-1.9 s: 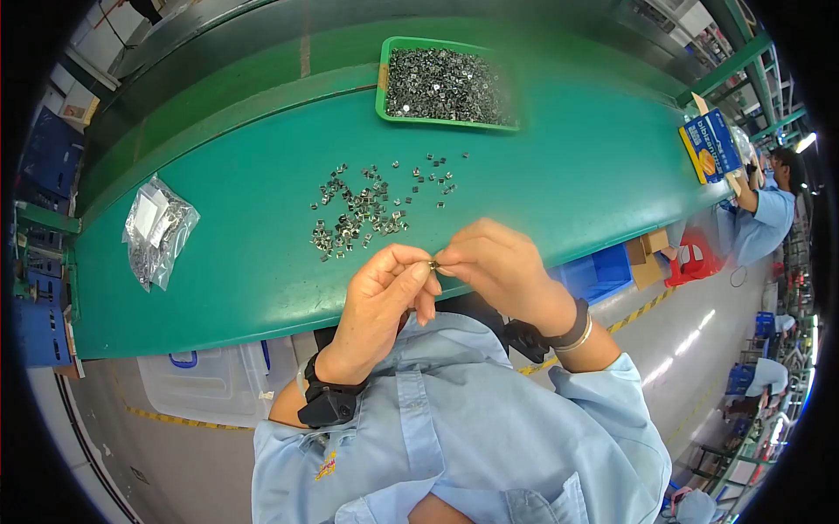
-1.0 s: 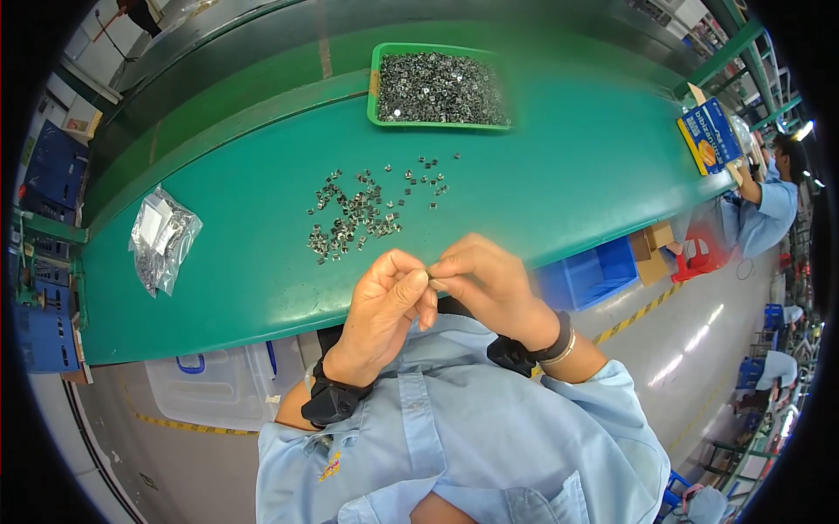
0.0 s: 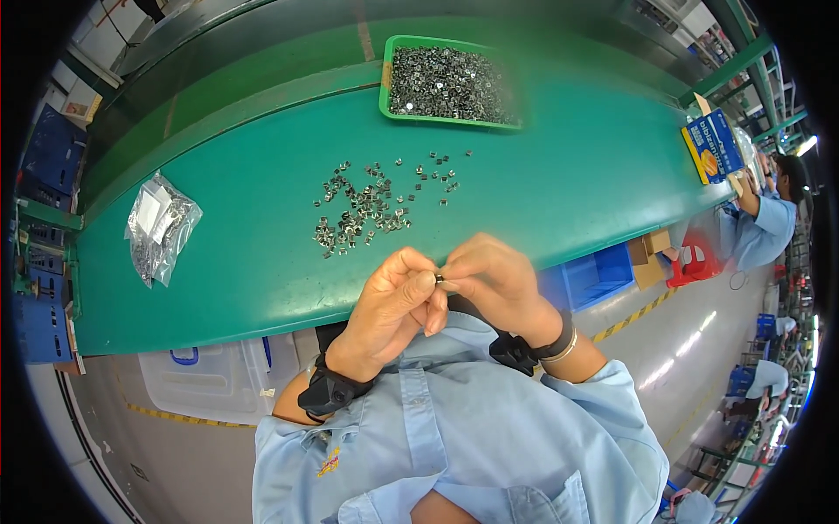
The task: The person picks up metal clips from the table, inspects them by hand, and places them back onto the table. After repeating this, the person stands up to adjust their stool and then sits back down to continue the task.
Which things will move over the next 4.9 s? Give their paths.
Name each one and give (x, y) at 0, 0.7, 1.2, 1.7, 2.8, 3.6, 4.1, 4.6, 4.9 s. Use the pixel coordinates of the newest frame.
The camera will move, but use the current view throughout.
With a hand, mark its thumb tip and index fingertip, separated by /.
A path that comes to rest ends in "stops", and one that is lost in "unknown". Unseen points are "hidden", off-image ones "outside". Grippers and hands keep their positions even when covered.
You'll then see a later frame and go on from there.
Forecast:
small metal clip: (468, 153) (468, 153) (468, 153) (468, 153) (436, 255) (436, 261) (438, 265) stops
left hand: (422, 271)/(430, 276) (427, 263)/(433, 278) (429, 266)/(434, 277) (413, 256)/(428, 255) (419, 257)/(438, 255) (421, 255)/(433, 264) unknown
right hand: (444, 286)/(449, 277) (445, 278)/(453, 271) (447, 279)/(455, 272) (502, 92)/(502, 79) (441, 264)/(443, 249) (443, 268)/(443, 253) (445, 269)/(448, 257) stops

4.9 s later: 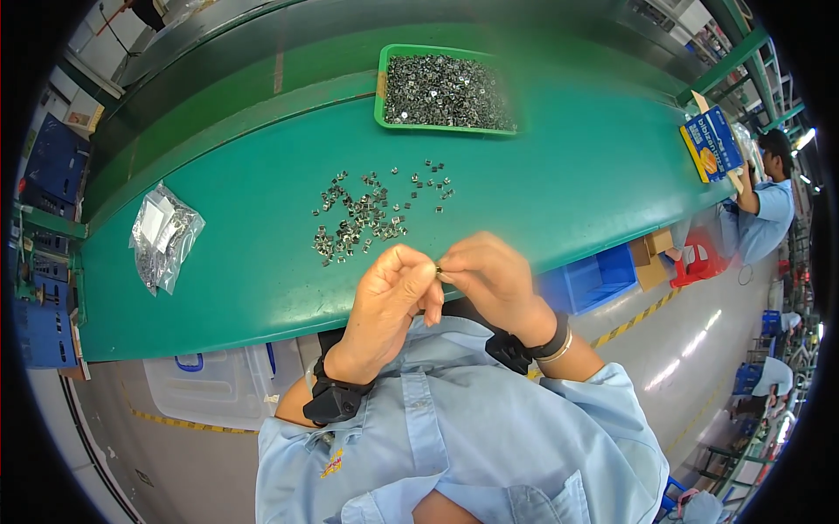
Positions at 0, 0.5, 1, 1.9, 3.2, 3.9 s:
small metal clip: (440, 165) (440, 165) (440, 165) (440, 165) (432, 268) (429, 269)
right hand: (444, 277)/(447, 263) (446, 281)/(448, 271) (446, 284)/(449, 276) (491, 101)/(492, 95) (443, 279)/(447, 263) (443, 279)/(444, 264)

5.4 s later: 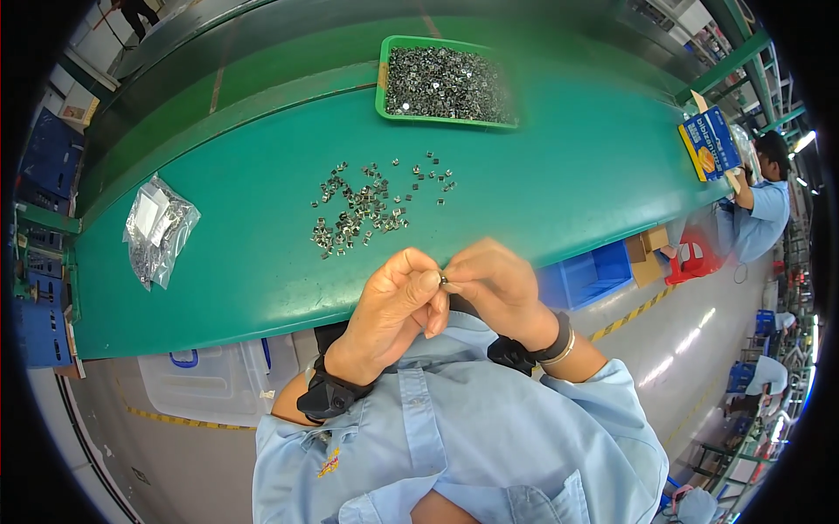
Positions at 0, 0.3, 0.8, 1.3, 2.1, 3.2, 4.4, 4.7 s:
small metal clip: (448, 172) (448, 172) (448, 172) (448, 172) (443, 182) (435, 256) (441, 275) (442, 268)
left hand: (425, 272)/(432, 278) (431, 271)/(433, 279) (427, 263)/(434, 277) (416, 253)/(430, 255) (414, 257)/(428, 255) (420, 254)/(433, 252) (428, 275)/(430, 278) (431, 266)/(433, 269)
right hand: (449, 285)/(452, 275) (449, 287)/(452, 279) (451, 280)/(453, 273) (494, 98)/(492, 94) (454, 194)/(453, 177) (445, 265)/(444, 249) (446, 287)/(449, 274) (451, 275)/(452, 267)

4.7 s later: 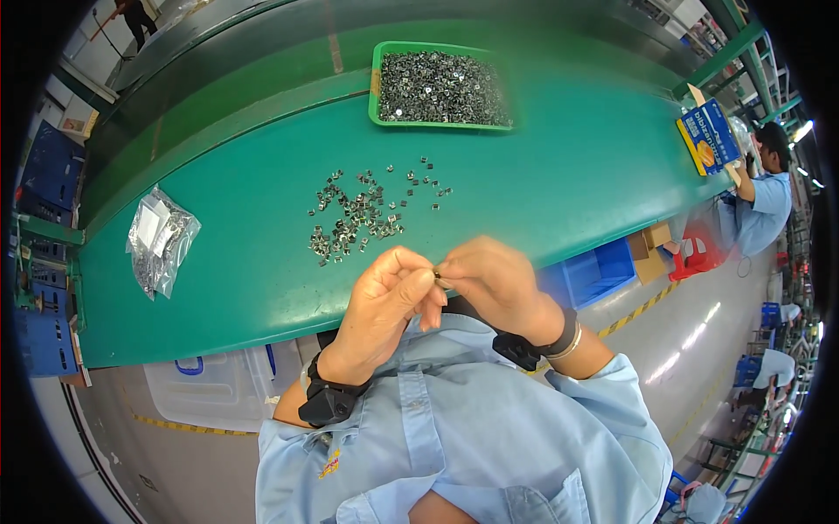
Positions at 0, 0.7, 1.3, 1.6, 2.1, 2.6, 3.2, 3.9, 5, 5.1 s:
small metal clip: (437, 274) (436, 286) (437, 276) (476, 131) hidden hidden hidden hidden hidden hidden
small metal clip: (448, 190) (448, 190) (448, 190) (448, 190) (443, 191) (434, 255) (423, 268) (426, 267) (446, 274) (447, 276)
left hand: (426, 272)/(429, 275) (425, 278)/(424, 287) (422, 265)/(430, 277) (411, 257)/(426, 258) (414, 265)/(428, 264) (421, 258)/(436, 254) (412, 262)/(429, 267) (409, 262)/(430, 267) (430, 268)/(439, 279) (429, 266)/(438, 277)
right hand: (447, 280)/(447, 272) (441, 289)/(445, 283) (443, 283)/(447, 274) (481, 127)/(481, 125) (460, 193)/(455, 184) (449, 261)/(444, 247) (434, 275)/(433, 256) (439, 273)/(440, 259) (450, 280)/(454, 267) (451, 279)/(455, 267)

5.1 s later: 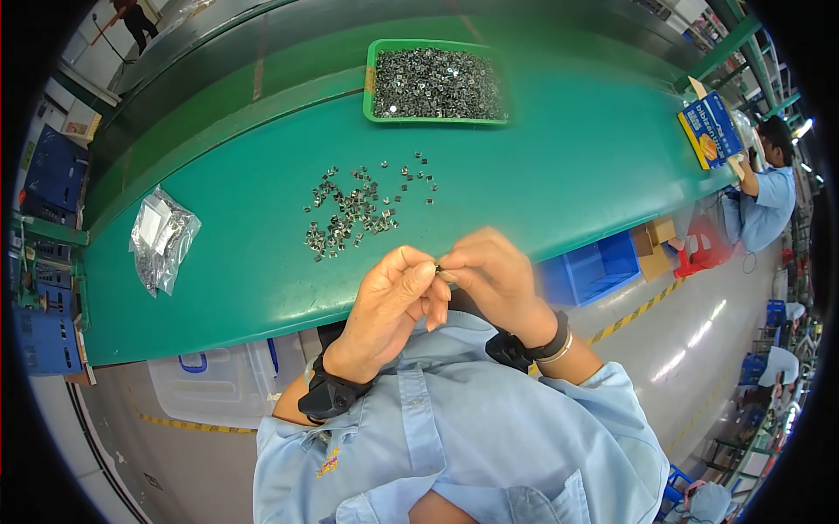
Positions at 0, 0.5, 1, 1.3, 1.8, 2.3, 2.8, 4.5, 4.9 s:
small metal clip: (423, 161) (423, 161) (423, 161) (423, 161) (423, 161) (423, 161) (423, 161) (422, 260) (419, 263)
left hand: (421, 259)/(431, 271) (420, 263)/(431, 270) (420, 269)/(431, 273) (418, 268)/(426, 276) (419, 266)/(428, 276) (419, 263)/(430, 270) (404, 256)/(422, 245) (402, 256)/(422, 259) (402, 262)/(416, 264)
right hand: (445, 273)/(447, 261) (442, 273)/(445, 260) (444, 280)/(447, 269) (441, 282)/(443, 274) (445, 277)/(448, 271) (442, 273)/(446, 264) (475, 98)/(476, 90) (432, 266)/(430, 252) (428, 268)/(427, 257)

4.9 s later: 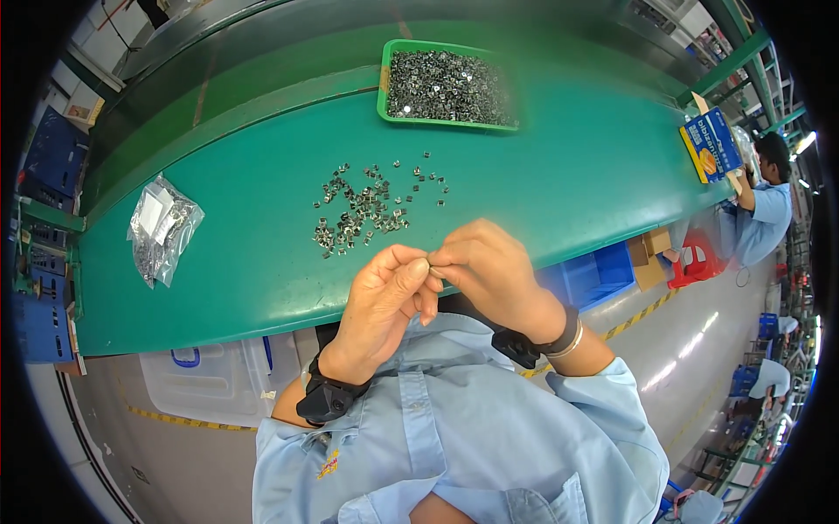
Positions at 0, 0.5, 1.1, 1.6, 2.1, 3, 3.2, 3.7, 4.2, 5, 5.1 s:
small metal clip: (430, 263) (436, 276) (439, 278) (439, 278) (441, 275) hidden hidden hidden hidden hidden hidden
small metal clip: (426, 155) (426, 155) (426, 155) (426, 155) (426, 155) (421, 159) (423, 162) (439, 251) (444, 263) stops
right hand: (438, 269)/(439, 257) (444, 283)/(444, 268) (443, 286)/(450, 274) (442, 286)/(447, 277) (445, 281)/(450, 273) (434, 154)/(440, 145) (432, 165)/(435, 154) (450, 260)/(422, 220) (448, 275)/(429, 235) (447, 271)/(450, 259) (448, 269)/(452, 257)

